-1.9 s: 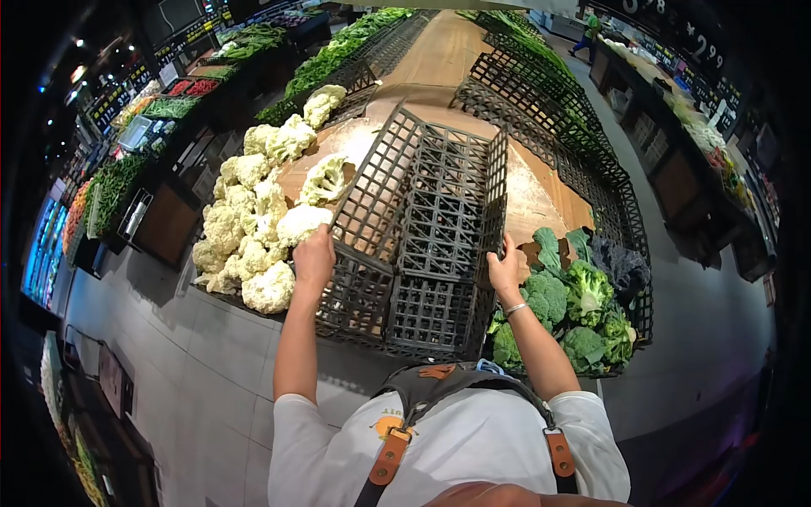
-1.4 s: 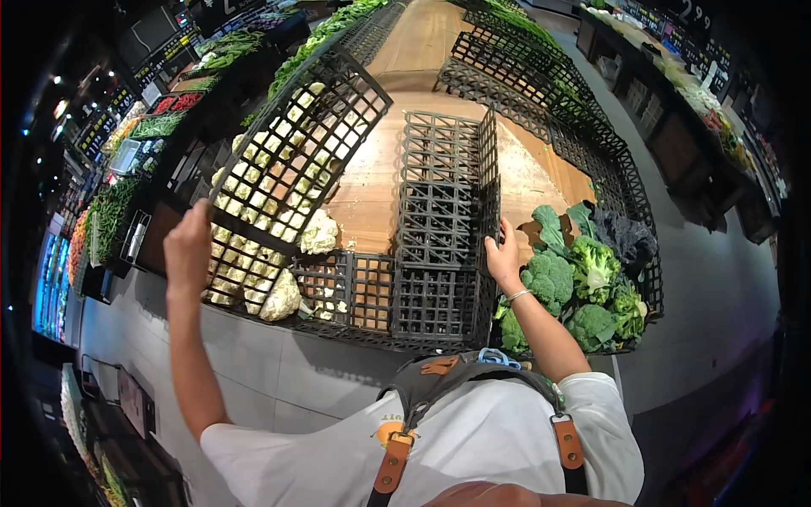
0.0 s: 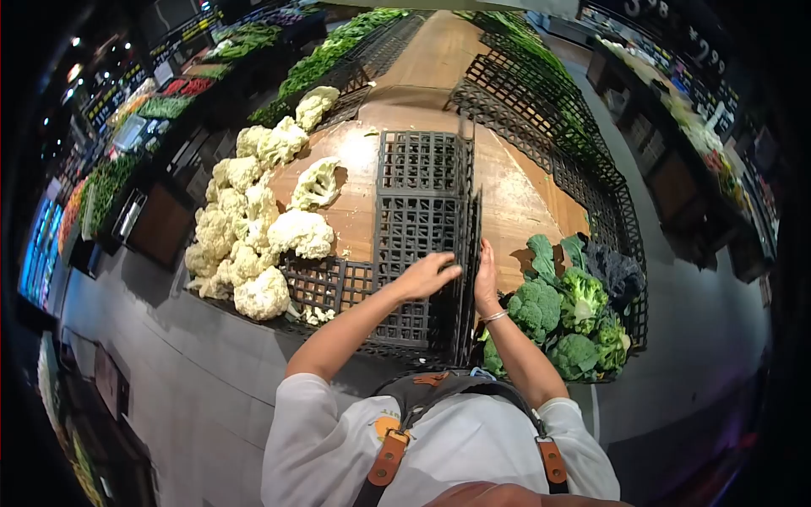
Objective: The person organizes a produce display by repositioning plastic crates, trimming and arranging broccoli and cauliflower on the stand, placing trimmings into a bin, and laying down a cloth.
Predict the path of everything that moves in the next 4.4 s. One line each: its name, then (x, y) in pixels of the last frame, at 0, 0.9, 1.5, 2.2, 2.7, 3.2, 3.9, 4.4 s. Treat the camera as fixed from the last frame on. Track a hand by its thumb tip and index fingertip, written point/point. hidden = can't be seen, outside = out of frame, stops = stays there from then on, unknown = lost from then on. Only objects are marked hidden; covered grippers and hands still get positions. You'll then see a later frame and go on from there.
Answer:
black plastic lattice divider: (424, 253) (432, 245) (509, 214) (490, 214) (418, 255) (422, 251) (416, 243) (413, 243)
stack of black plastic lattice dividers: (433, 181) (430, 183) (504, 129) (490, 110) (418, 187) (430, 185) (420, 182) (421, 180)
left hand: (457, 270)/(449, 252) (502, 292)/(465, 256) (566, 310)/(535, 241) (541, 310)/(503, 235) (460, 296)/(439, 271) (455, 304)/(444, 277) (435, 286)/(431, 257) (434, 286)/(431, 258)
right hand: (487, 250)/(481, 238) (492, 266)/(482, 272) (585, 277)/(574, 279) (529, 261)/(519, 263) (454, 273)/(462, 263) (459, 277)/(464, 264) (430, 240)/(437, 219) (434, 240)/(438, 226)

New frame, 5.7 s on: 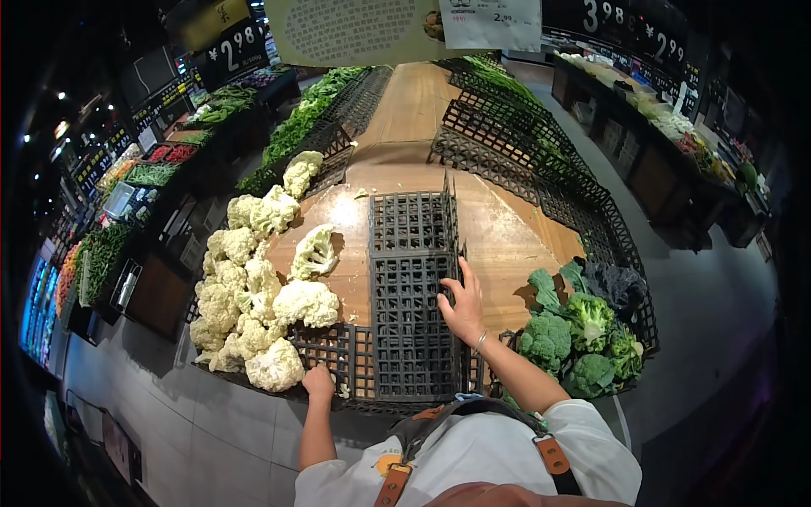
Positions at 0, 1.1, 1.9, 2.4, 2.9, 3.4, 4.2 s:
left hand: (324, 377)/(321, 374) (322, 376)/(320, 372) (334, 365)/(333, 361) (343, 371)/(338, 365) stops
right hand: (442, 297)/(445, 284) (408, 391)/(402, 377) stops

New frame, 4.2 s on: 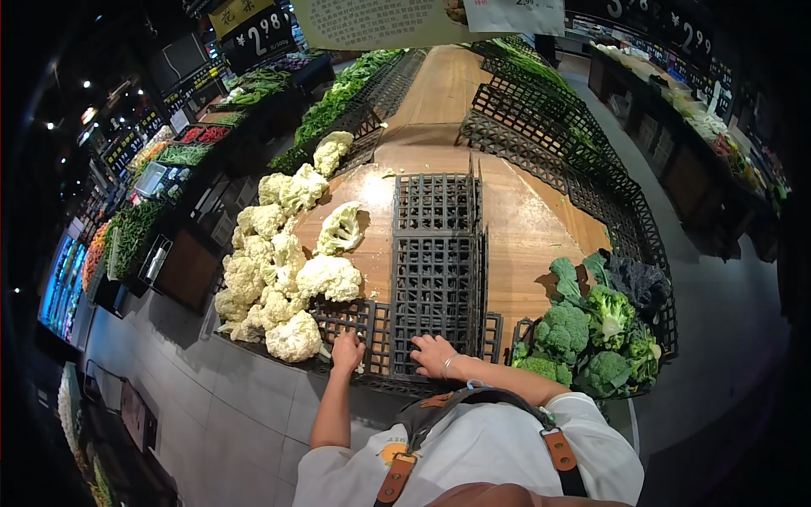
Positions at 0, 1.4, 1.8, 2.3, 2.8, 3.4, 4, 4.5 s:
left hand: (361, 345)/(355, 343) (347, 357)/(343, 351) (348, 354)/(343, 350) (347, 356)/(342, 351) stops

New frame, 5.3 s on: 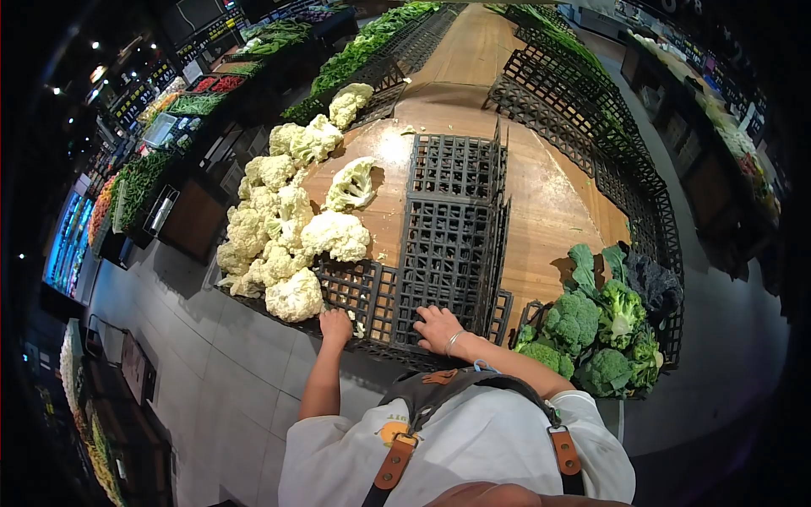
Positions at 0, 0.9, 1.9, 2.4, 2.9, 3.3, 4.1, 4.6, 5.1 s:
small green vegetable scrap: hidden hidden hidden hidden (400, 310) (405, 298) (620, 316) (665, 396) hidden
left hand: (344, 319)/(340, 318) (344, 321)/(339, 318) (338, 320)/(337, 317) (369, 313)/(369, 309) (411, 324)/(412, 316) (403, 318)/(395, 302) (434, 314)/(434, 300) (457, 295)/(457, 270) (457, 295)/(457, 270)
right hand: (422, 343)/(420, 327) (422, 343)/(420, 326) (422, 343)/(420, 326) (422, 341)/(417, 324) (420, 324)/(425, 321) (425, 300)/(424, 307) (626, 321)/(615, 319) (662, 401)/(657, 397) (641, 388)/(632, 398)

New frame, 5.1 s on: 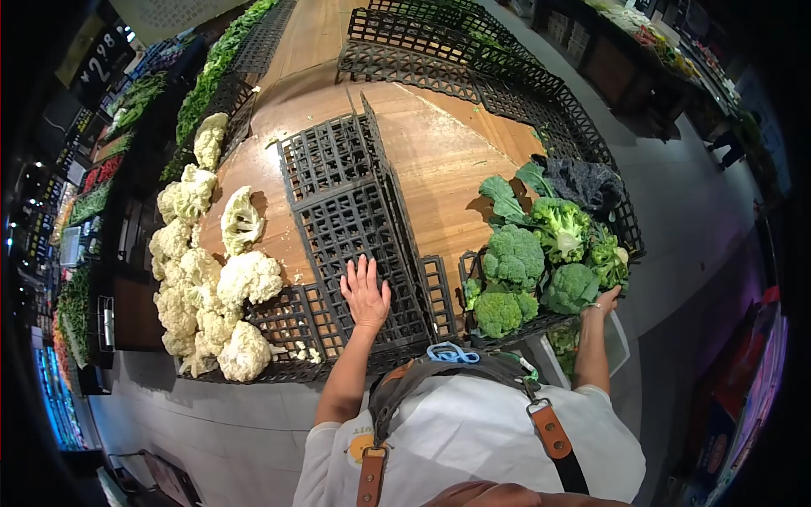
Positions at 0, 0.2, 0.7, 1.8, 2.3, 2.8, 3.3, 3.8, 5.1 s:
left hand: (384, 284)/(371, 260) (384, 280)/(371, 261) (423, 277)/(396, 249) (548, 397)/(551, 385) (535, 363)/(532, 359) (585, 338)/(581, 332) (579, 452)/(573, 452) (636, 381)/(630, 375) (662, 380)/(653, 382)
right hand: (617, 287)/(612, 299) (612, 287)/(612, 297) (610, 288)/(609, 297) (565, 472)/(562, 473) (572, 444)/(568, 446) (646, 367)/(643, 367) (668, 395)/(665, 398) (670, 382)/(668, 381) (694, 294)/(692, 296)

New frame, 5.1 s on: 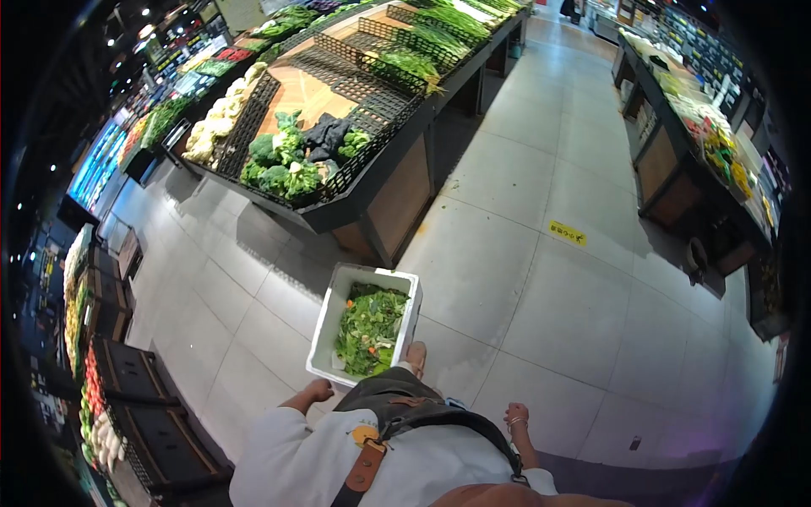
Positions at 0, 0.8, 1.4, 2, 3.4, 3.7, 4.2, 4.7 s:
dark gray cloth: (326, 136) (326, 136) (326, 136) (337, 103) (366, 120) stops
left hand: (334, 394)/(330, 388) (320, 343)/(319, 338) (304, 326)/(305, 328) (262, 200)/(262, 202) (332, 161)/(331, 153) (333, 164)/(333, 161) stops
right hand: (510, 403)/(509, 405) (460, 362)/(462, 368) (317, 139)/(322, 118) (354, 57)/(356, 55) (341, 142)/(338, 119) (348, 126)/(355, 121) (368, 112)/(374, 117) (369, 111)/(373, 119)

